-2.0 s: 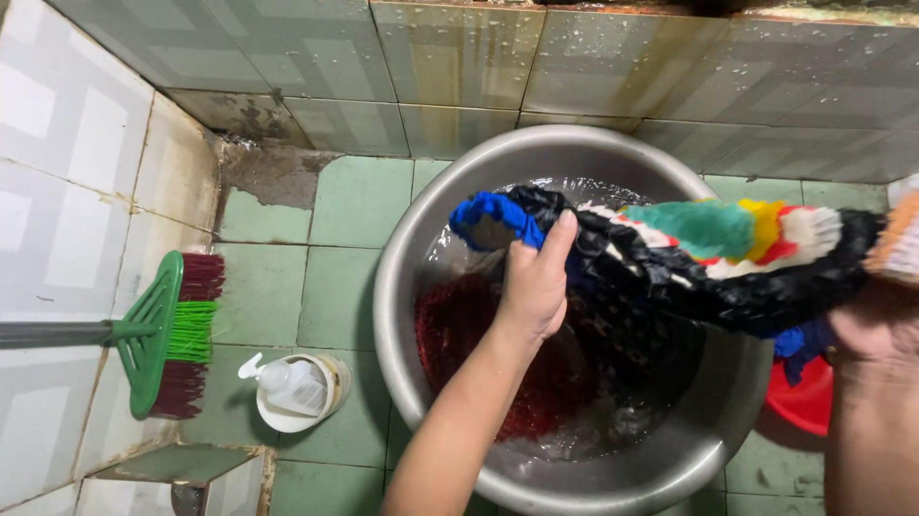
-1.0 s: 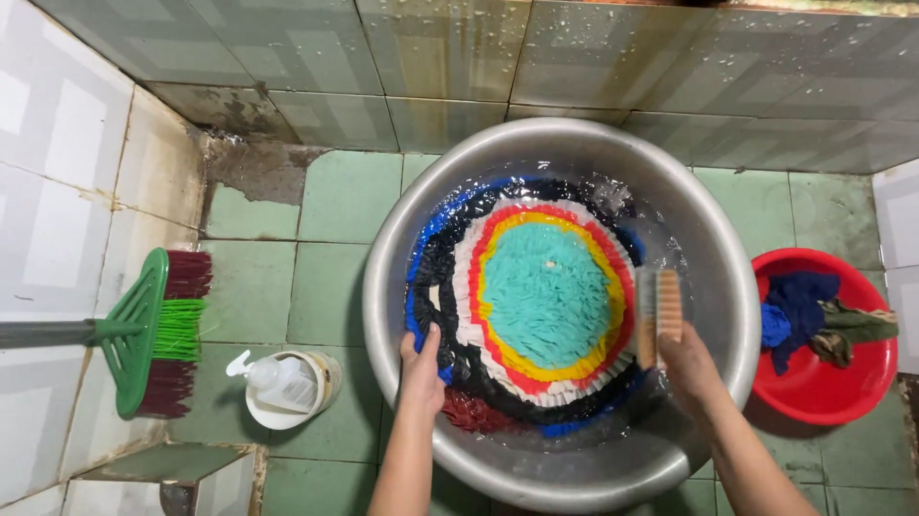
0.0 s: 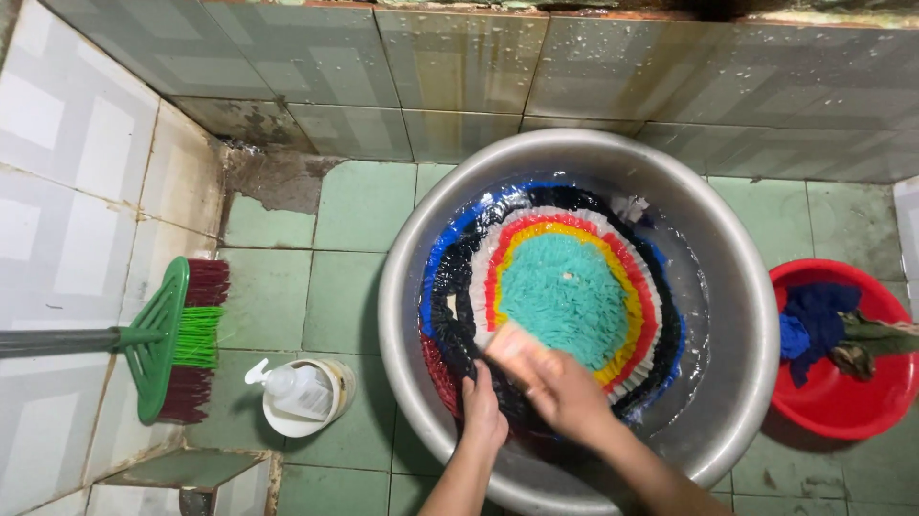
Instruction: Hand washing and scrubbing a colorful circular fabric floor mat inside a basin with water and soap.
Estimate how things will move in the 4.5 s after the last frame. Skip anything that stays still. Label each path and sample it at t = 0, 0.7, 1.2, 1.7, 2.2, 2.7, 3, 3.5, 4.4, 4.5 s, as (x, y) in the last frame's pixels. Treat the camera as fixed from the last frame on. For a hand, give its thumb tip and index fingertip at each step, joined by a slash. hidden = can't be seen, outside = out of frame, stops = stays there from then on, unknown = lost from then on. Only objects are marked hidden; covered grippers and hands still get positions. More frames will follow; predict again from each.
orange scrub brush: (517, 353) (592, 339) (550, 368) (602, 337) (566, 374) (656, 302) (664, 291) (492, 248) (639, 288) (617, 305)
left hand: (482, 364)/(488, 359) (468, 366)/(477, 369) (462, 365)/(473, 363) (525, 379)/(483, 352) (590, 410)/(616, 360) (665, 326)/(640, 285) (669, 317)/(672, 268) (511, 264)/(503, 236) (617, 294)/(615, 285) (594, 322)/(628, 301)
right hand: (547, 380)/(549, 344) (595, 375)/(591, 349) (575, 399)/(563, 362) (617, 369)/(633, 328) (652, 348)/(685, 330) (650, 337)/(673, 323) (648, 324)/(660, 306) (649, 327)/(651, 311) (640, 334)/(648, 313) (642, 335)/(650, 315)

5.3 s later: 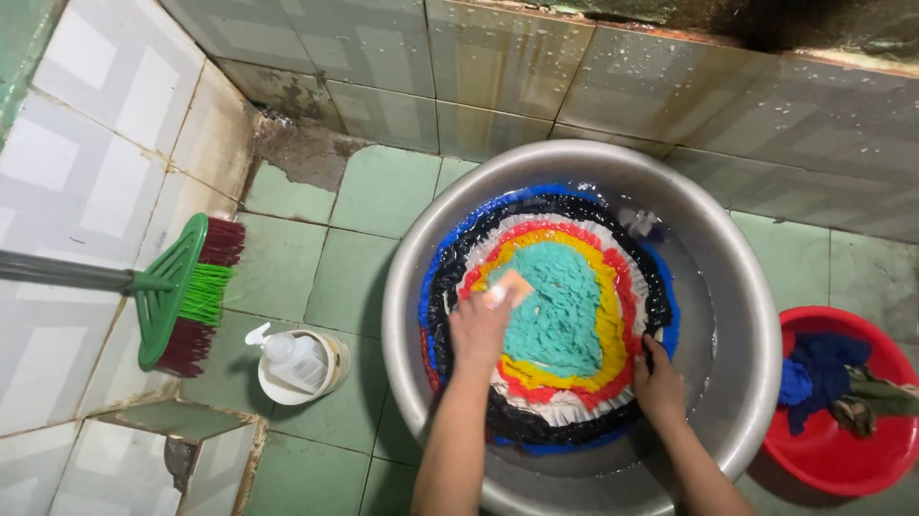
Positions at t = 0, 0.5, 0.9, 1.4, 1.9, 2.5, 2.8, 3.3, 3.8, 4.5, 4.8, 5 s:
colorful round fabric mat: (549, 315) (545, 312) (547, 314) (549, 315) (543, 309) (548, 318) (547, 324) (553, 319) (551, 313) (583, 348) (585, 341) (582, 339)
orange scrub brush: (503, 295) (558, 365) (585, 358) (536, 317) (581, 282) (530, 320) (577, 406) (669, 421) (618, 415) (729, 365) (640, 375) (642, 370)
left hand: (502, 318)/(521, 288) (532, 381)/(565, 358) (569, 362)/(559, 346) (547, 342)/(544, 306) (556, 302)/(593, 274) (544, 344)/(531, 306) (569, 426)/(580, 392) (490, 329)/(472, 312) (471, 319)/(433, 300) (522, 440)/(515, 430) (485, 284)/(478, 286) (481, 260)/(462, 244)
right hand: (638, 359)/(648, 336) (637, 359)/(648, 338) (635, 360)/(645, 339) (632, 362)/(649, 343) (634, 359)/(651, 337) (628, 405)/(654, 371) (598, 454)/(633, 400) (645, 433)/(669, 406) (619, 412)/(618, 401) (700, 369)/(732, 366) (623, 380)/(648, 365) (621, 377)/(638, 358)

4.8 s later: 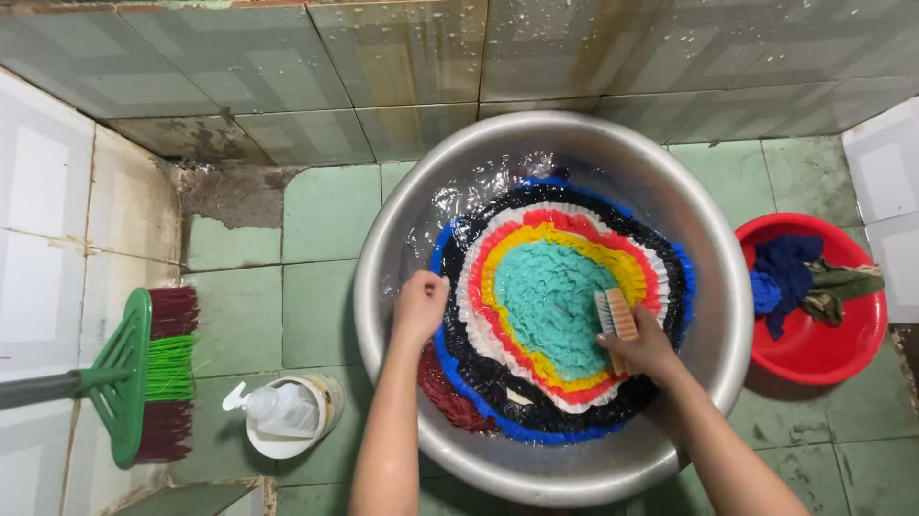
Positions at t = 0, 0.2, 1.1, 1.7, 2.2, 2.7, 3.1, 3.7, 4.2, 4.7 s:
colorful round fabric mat: (557, 310) (554, 308) (561, 302) (562, 319) (555, 315) (564, 328) (570, 333) (577, 340) (578, 350) (577, 351)
orange scrub brush: (617, 327) (618, 322) (585, 331) (587, 331) (591, 333) (651, 280) (602, 271) (630, 286) (614, 280) (621, 289)
left hand: (445, 282)/(440, 286) (436, 259)/(413, 248) (475, 248)/(458, 248) (475, 332)/(464, 339) (471, 263)/(433, 263) (502, 350)/(482, 342) (520, 385)/(511, 377) (520, 301)/(490, 298) (517, 335)/(522, 339) (512, 349)/(509, 348)
right hand: (603, 336)/(623, 315) (600, 334)/(612, 311) (576, 355)/(603, 327) (584, 359)/(603, 308) (584, 359)/(602, 302) (628, 287)/(638, 268) (598, 298)/(596, 266) (625, 310)/(644, 267) (604, 305)/(609, 277) (619, 315)/(637, 280)

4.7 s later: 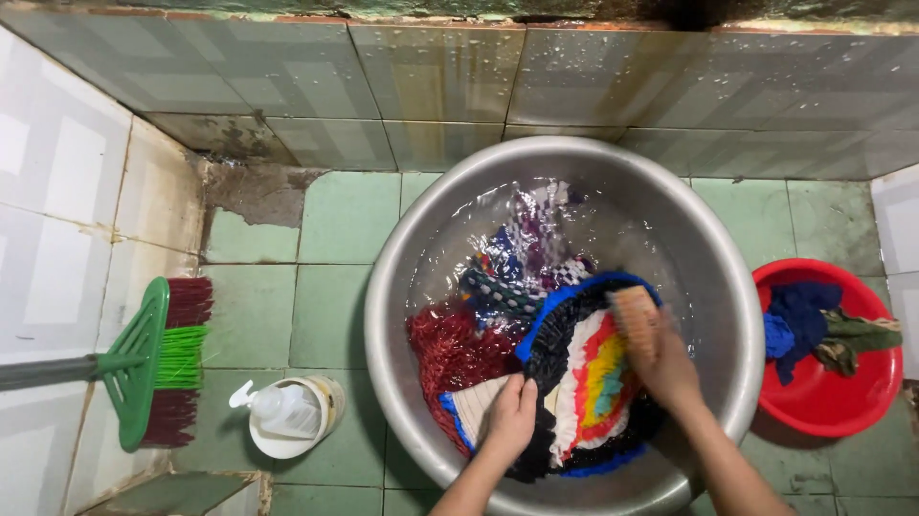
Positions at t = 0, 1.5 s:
colorful round fabric mat: (586, 381) (623, 284)
left hand: (522, 374)/(518, 371) (462, 342)/(467, 317)

